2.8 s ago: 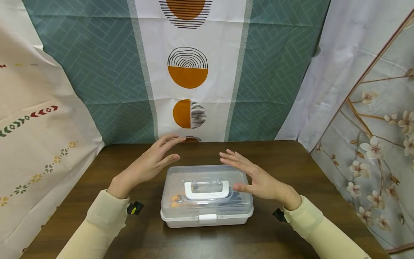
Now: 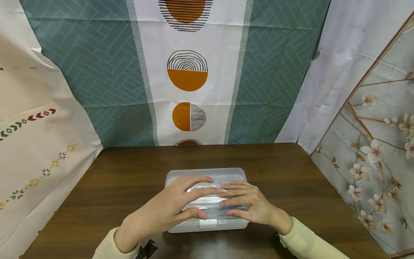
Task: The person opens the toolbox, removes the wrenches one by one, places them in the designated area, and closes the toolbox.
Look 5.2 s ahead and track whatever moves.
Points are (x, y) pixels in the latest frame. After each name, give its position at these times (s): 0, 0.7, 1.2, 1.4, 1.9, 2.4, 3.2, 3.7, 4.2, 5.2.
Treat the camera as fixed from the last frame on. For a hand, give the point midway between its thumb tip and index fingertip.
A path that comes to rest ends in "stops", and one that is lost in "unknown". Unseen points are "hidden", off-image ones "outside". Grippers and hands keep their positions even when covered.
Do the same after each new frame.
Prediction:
left hand: (211, 205) (215, 221) (225, 228) (224, 228) (225, 234) (221, 233) (220, 236) (223, 233) (219, 230) (218, 231)

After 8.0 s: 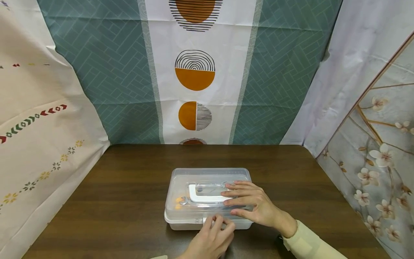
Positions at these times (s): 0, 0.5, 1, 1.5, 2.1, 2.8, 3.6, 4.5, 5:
left hand: (224, 231) (223, 231) (221, 231) (221, 231) (220, 233) (220, 235) (217, 234) (220, 250) (218, 253)

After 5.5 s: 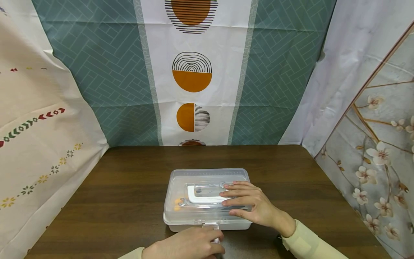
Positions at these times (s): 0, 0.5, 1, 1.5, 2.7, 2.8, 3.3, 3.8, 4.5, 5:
left hand: (218, 258) outside outside (216, 258) (210, 216) (207, 216) (197, 216) (194, 213) stops

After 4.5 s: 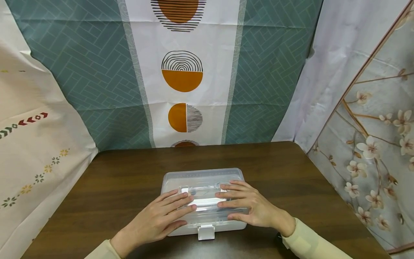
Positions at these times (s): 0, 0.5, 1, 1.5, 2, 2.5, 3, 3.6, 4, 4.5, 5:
left hand: (188, 216) (188, 216) (188, 213) (187, 208) (185, 203) (186, 206) (185, 208) (181, 204) (179, 201) (179, 199) (179, 198)
right hand: (220, 212) (220, 212) (220, 209) (220, 203) (221, 194) (221, 191) (221, 189) (222, 186) (232, 177) (245, 168) (247, 172)

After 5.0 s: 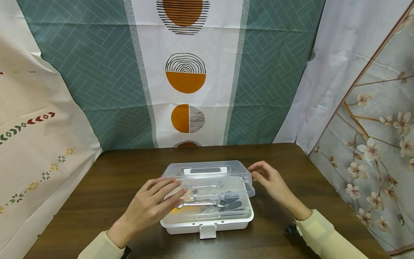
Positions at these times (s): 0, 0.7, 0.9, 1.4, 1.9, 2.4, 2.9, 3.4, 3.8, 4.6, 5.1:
white plastic toolbox with clear hinged lid: (207, 197) (207, 197) (207, 197) (207, 196) (207, 195) (207, 194) (207, 191) (206, 191) (207, 191) (207, 189) (206, 186)
left hand: (182, 195) (181, 195) (181, 195) (182, 190) (182, 180) (182, 171) (179, 163) (178, 163) (178, 163) (175, 155) (169, 146)
right hand: (249, 172) (240, 183) (239, 182) (238, 183) (239, 183) (240, 186) stops

